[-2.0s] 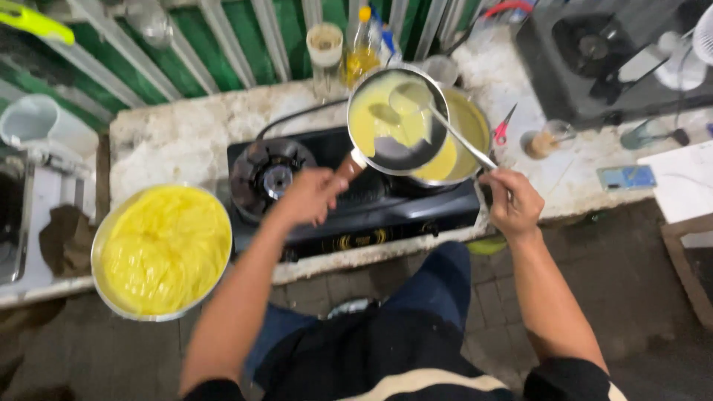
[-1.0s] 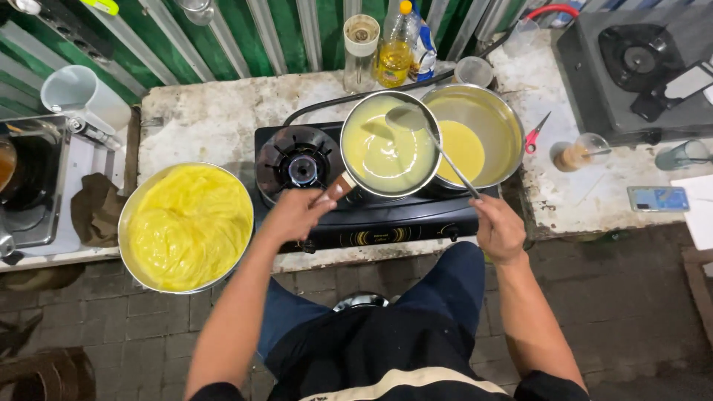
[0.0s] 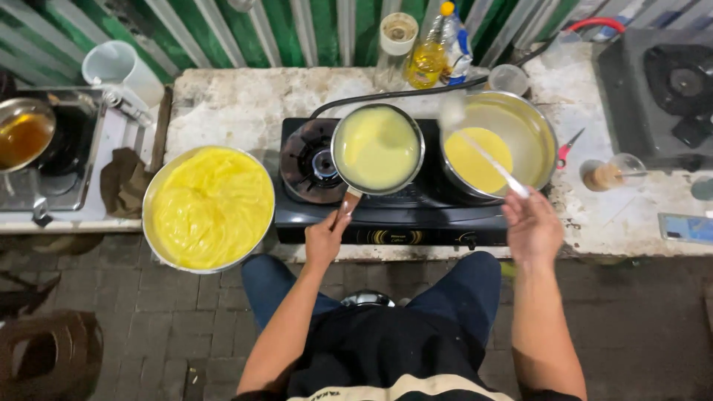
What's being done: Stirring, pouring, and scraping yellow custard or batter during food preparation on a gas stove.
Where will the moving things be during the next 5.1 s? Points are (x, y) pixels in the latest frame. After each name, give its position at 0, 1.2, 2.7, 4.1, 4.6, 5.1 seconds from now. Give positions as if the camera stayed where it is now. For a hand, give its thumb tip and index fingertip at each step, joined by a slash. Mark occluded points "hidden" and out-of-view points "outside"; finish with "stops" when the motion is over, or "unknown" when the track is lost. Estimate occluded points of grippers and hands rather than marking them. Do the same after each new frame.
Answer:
small frying pan with wooden handle: (377, 150) (318, 160) (315, 150) stops
metal ladle: (482, 154) (512, 182) stops
thin yellow crepe: (207, 215) (207, 215) (188, 215) (198, 216) stops
left hand: (347, 217)/(339, 211) (313, 221)/(302, 241) (177, 235)/(176, 234) (147, 226)/(144, 225) (143, 215)/(143, 213) (160, 207)/(161, 197)
right hand: (532, 197)/(527, 191) (525, 232)/(542, 233) (202, 222)/(196, 214) (203, 200)/(196, 194) (193, 193)/(194, 185) (193, 199)/(185, 180)

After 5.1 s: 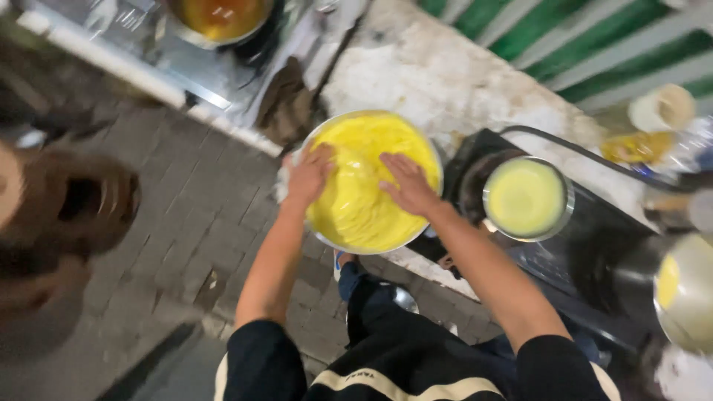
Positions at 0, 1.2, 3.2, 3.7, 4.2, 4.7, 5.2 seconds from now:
small frying pan with wooden handle: (526, 198) (512, 201) (515, 195) stops
white stool with chrome base: hidden hidden (495, 390) (501, 393) (458, 387) (463, 392) (480, 388)
left hand: (330, 163)/(331, 149) (454, 234)/(446, 212) (491, 368)/(478, 356) (536, 400)/(519, 385) (513, 377)/(500, 364) (523, 368)/(504, 360) (526, 371)/(505, 364)
right hand: (382, 183)/(381, 157) (488, 367)/(486, 347) unknown

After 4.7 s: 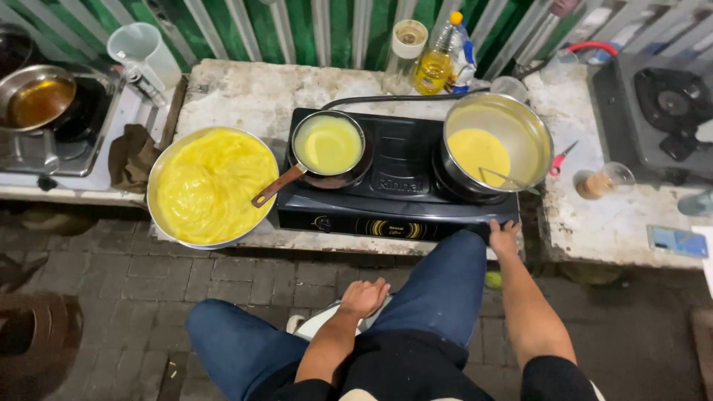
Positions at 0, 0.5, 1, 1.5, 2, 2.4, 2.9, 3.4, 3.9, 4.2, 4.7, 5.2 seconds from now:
white stool with chrome base: (332, 326) (345, 321) (358, 318) (366, 318) (366, 327) stops
left hand: (388, 286)/(380, 290) (390, 285)/(380, 292) (415, 302)/(405, 303) (431, 316)/(419, 314) (343, 294)/(328, 286) (264, 334)/(257, 308) (268, 374)/(295, 335) (286, 368)/(306, 325) (290, 366)/(307, 324) (285, 360)/(307, 325) (281, 365)/(305, 328) (281, 369)/(304, 328)
right hand: (493, 217)/(511, 221) (460, 215)/(493, 218) (422, 235)/(427, 236) (515, 337)/(523, 332) (509, 327)/(533, 313) (481, 233)/(505, 225) (444, 234)/(476, 224) (468, 238)/(488, 228) (452, 227)/(481, 217) (421, 229)/(449, 216) (369, 238)/(395, 219) (446, 233)/(469, 221)

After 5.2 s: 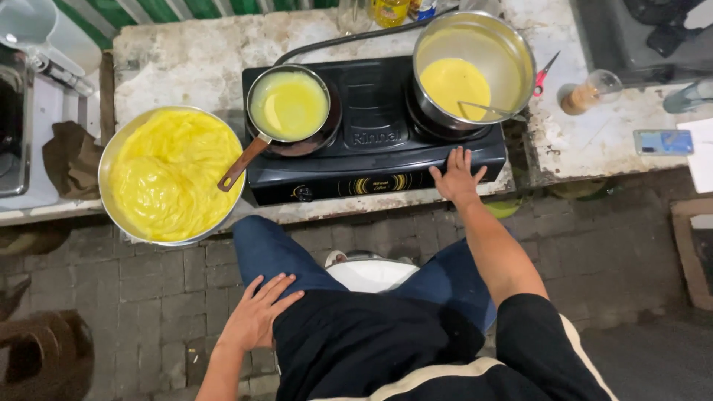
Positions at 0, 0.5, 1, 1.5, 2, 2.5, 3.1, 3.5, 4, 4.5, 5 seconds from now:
left hand: (289, 333)/(302, 292) (292, 332)/(302, 289) (286, 328)/(299, 290) (280, 328)/(295, 295) (270, 317)/(296, 292) (279, 317)/(292, 291) (273, 315)/(292, 291) (281, 314)/(296, 292) (277, 329)/(298, 293) (277, 310)/(291, 291) (277, 313)/(291, 292)
right hand: (431, 167)/(453, 149) (363, 178)/(392, 151) (294, 193)/(320, 159) (354, 187)/(365, 161) (349, 181)/(376, 159) (262, 194)/(284, 167) (256, 205)/(256, 178) (342, 198)/(346, 175) (256, 204)/(264, 176) (263, 204)/(262, 181) (394, 187)/(395, 166)

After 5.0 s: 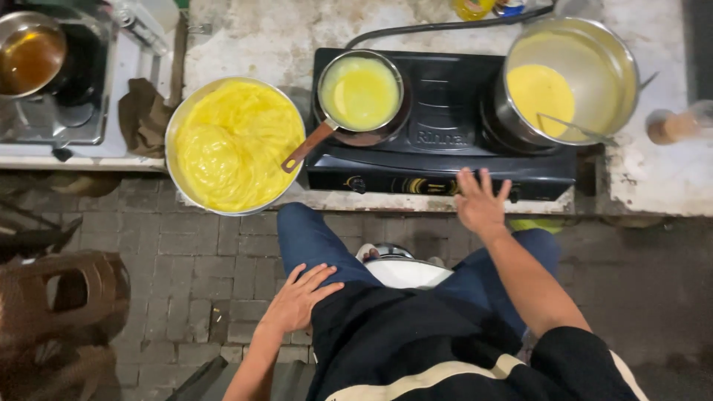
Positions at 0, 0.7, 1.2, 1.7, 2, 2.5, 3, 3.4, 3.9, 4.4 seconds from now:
left hand: (325, 301)/(341, 283) (324, 318)/(344, 284) (320, 313)/(345, 282) (318, 325)/(344, 283) (319, 323)/(343, 284) (321, 331)/(345, 284) (328, 333)/(345, 286) (328, 335)/(345, 287) (323, 329)/(342, 286) (317, 326)/(337, 283)
right hand: (457, 195)/(461, 173) (570, 279)/(569, 294) (566, 302)/(564, 299) (573, 271)/(554, 276) (542, 258)/(574, 263) (524, 241)/(571, 236) (530, 229)/(558, 226) (531, 227)/(555, 226) (530, 226)/(548, 222) (586, 226)/(615, 216)

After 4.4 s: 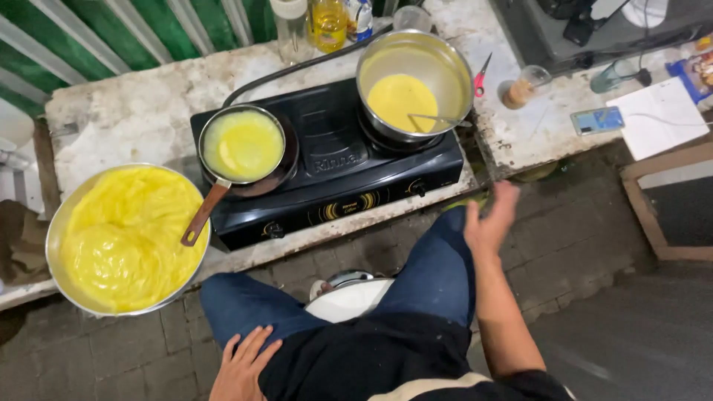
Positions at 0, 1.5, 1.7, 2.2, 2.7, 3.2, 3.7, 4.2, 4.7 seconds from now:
left hand: (276, 392)/(281, 339) (279, 400)/(283, 340) (282, 396)/(283, 339) (281, 398)/(282, 341) (277, 377)/(283, 341) (271, 374)/(282, 341) (274, 384)/(282, 342) (279, 380)/(284, 342) (287, 400)/(285, 342)
right hand: (471, 202)/(489, 186) (588, 196)/(637, 193) (509, 210)/(542, 197) (525, 212)/(564, 202) (469, 232)/(491, 214) (449, 237)/(472, 215) (517, 205)/(548, 187) (471, 234)/(482, 218) (461, 231)/(483, 216)

